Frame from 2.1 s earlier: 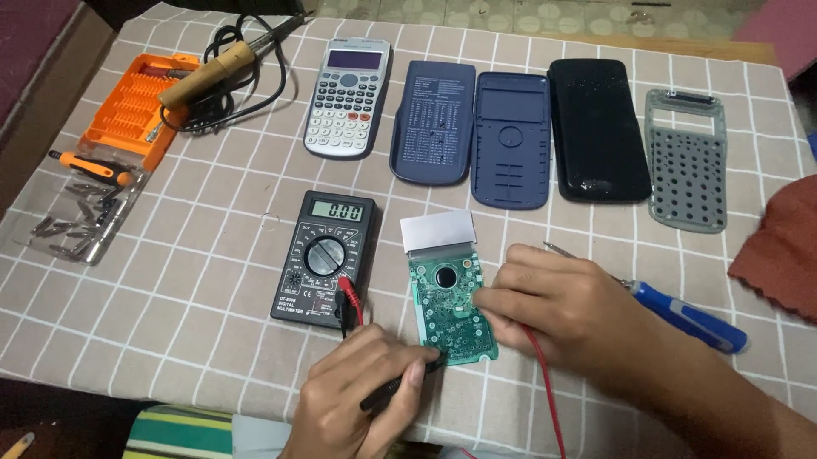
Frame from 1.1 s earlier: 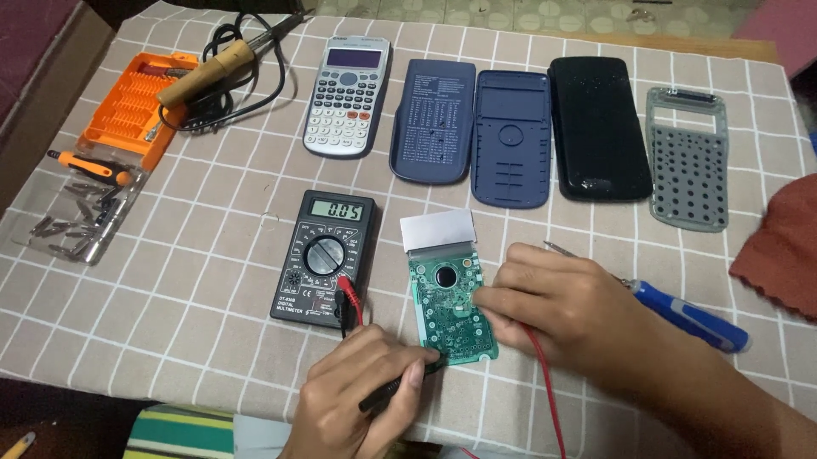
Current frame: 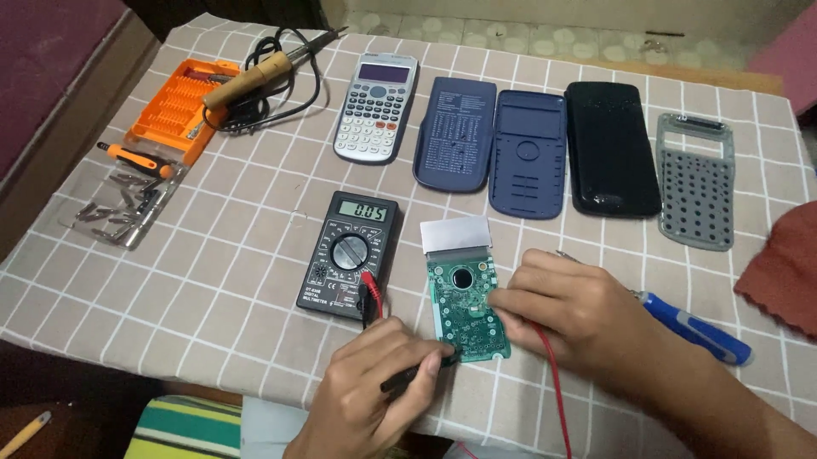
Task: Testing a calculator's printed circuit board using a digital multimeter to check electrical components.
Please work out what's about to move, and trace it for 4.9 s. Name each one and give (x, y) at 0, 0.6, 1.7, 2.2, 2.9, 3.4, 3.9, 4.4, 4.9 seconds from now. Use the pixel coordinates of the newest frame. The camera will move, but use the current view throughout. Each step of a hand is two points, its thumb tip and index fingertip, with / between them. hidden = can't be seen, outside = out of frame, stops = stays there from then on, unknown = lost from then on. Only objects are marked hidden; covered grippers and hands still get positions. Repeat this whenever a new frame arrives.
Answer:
black multimeter probe with lead: (411, 374) (396, 373) (410, 369) (418, 361) (392, 375) (392, 374) (394, 376) (405, 371) (416, 363)
left hand: (441, 361)/(447, 352) (421, 352)/(426, 357) (437, 349)/(441, 351) (449, 346)/(435, 361) (418, 363)/(429, 356) (419, 358)/(433, 353) (421, 361)/(432, 357) (435, 352)/(430, 364) (447, 350)/(433, 364)

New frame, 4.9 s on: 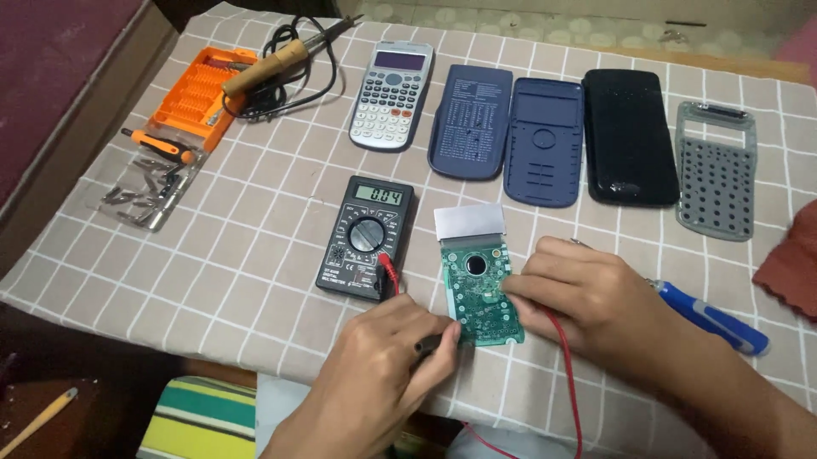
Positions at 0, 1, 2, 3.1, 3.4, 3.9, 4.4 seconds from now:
red multimeter probe with lead: (550, 315) (529, 330) (495, 316) (507, 343) hidden hidden hidden
black multimeter probe with lead: (430, 343) (395, 367) (391, 352) (395, 350) (395, 353) stops
left hand: (461, 331)/(447, 344) (422, 352)/(438, 338) (409, 326)/(430, 318) (413, 320)/(430, 316) (418, 321)/(432, 316) (411, 318)/(434, 319) (410, 335)/(433, 322)
right hand: (503, 305)/(499, 293) (492, 323)/(488, 322) (480, 333)/(473, 308) (460, 336)/(452, 311) (483, 360)/(452, 333) (462, 357)/(448, 329) (465, 368)/(448, 325)

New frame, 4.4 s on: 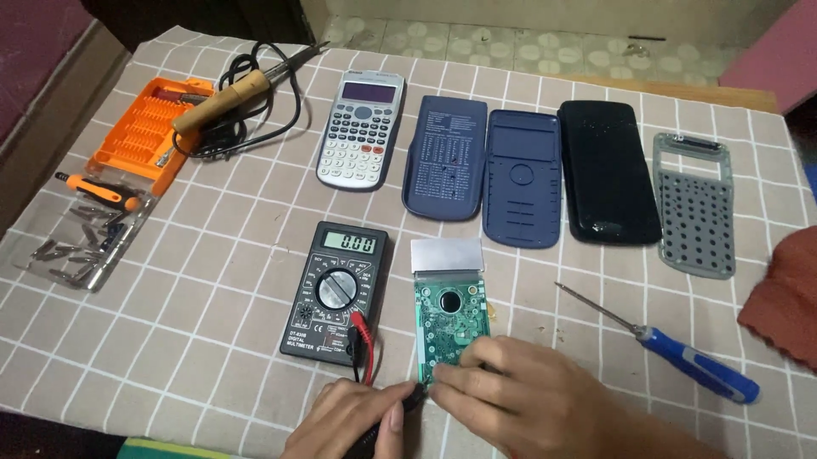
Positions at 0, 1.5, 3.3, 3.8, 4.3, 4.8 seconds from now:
red multimeter probe with lead: hidden (529, 416) (570, 418) outside outside (578, 451)
black multimeter probe with lead: (378, 431) (379, 435) hidden hidden hidden outside
right hand: (452, 448)/(432, 395) (459, 436)/(445, 388) (495, 458)/(487, 454) unknown

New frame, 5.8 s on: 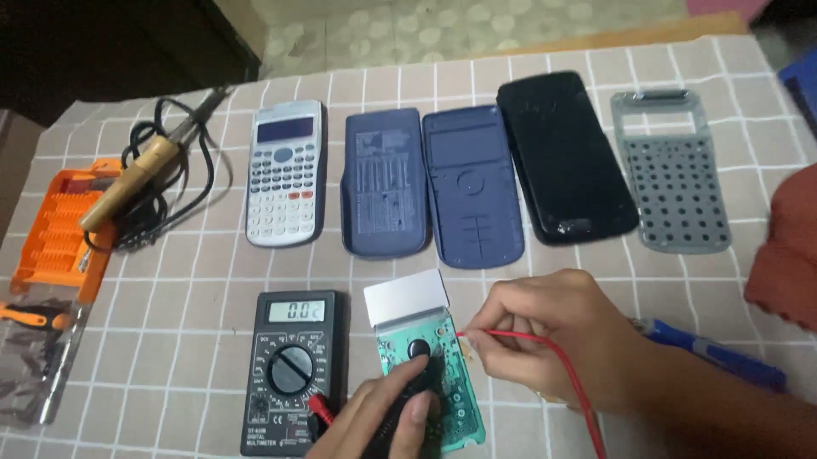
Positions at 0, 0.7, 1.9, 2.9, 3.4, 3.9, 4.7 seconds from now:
red multimeter probe with lead: (495, 333) (485, 348) (485, 355) stops
black multimeter probe with lead: (401, 405) (388, 429) (389, 435) (356, 453) outside outside outside
left hand: (421, 401)/(426, 364) (419, 403)/(428, 379) (424, 403)/(431, 383) (388, 420)/(400, 389) outside/(399, 438) (400, 458)/(409, 431) (399, 452)/(408, 429)
right hand: (464, 346)/(473, 351) (459, 365)/(463, 357) (459, 368)/(464, 364) (458, 369)/(469, 367) stops

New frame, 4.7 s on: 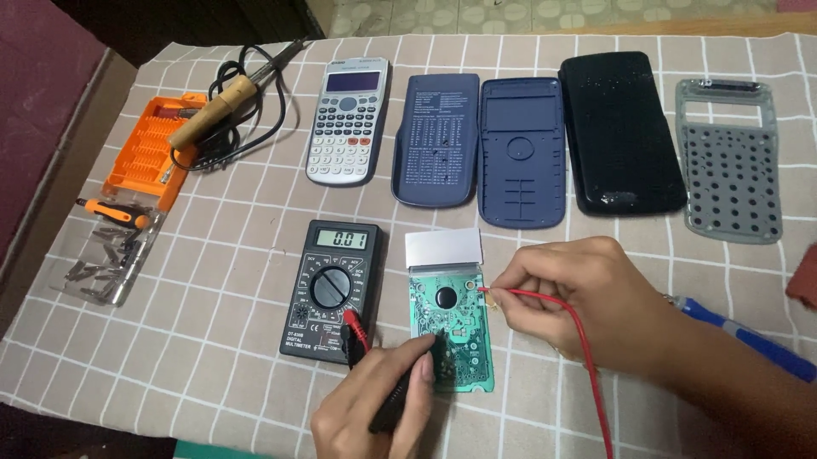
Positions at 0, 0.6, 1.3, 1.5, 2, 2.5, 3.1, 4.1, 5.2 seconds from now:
red multimeter probe with lead: (513, 291) (495, 291) (440, 280) (439, 280) (440, 282) (440, 283) (442, 282) (438, 285) (507, 289)
right hand: (487, 303)/(496, 302) (472, 304)/(475, 303) (415, 292)/(415, 286) (415, 293)/(416, 287) (415, 293)/(417, 288) (413, 293)/(416, 289) (414, 294)/(415, 289) (412, 295)/(410, 289) (486, 299)/(480, 290)

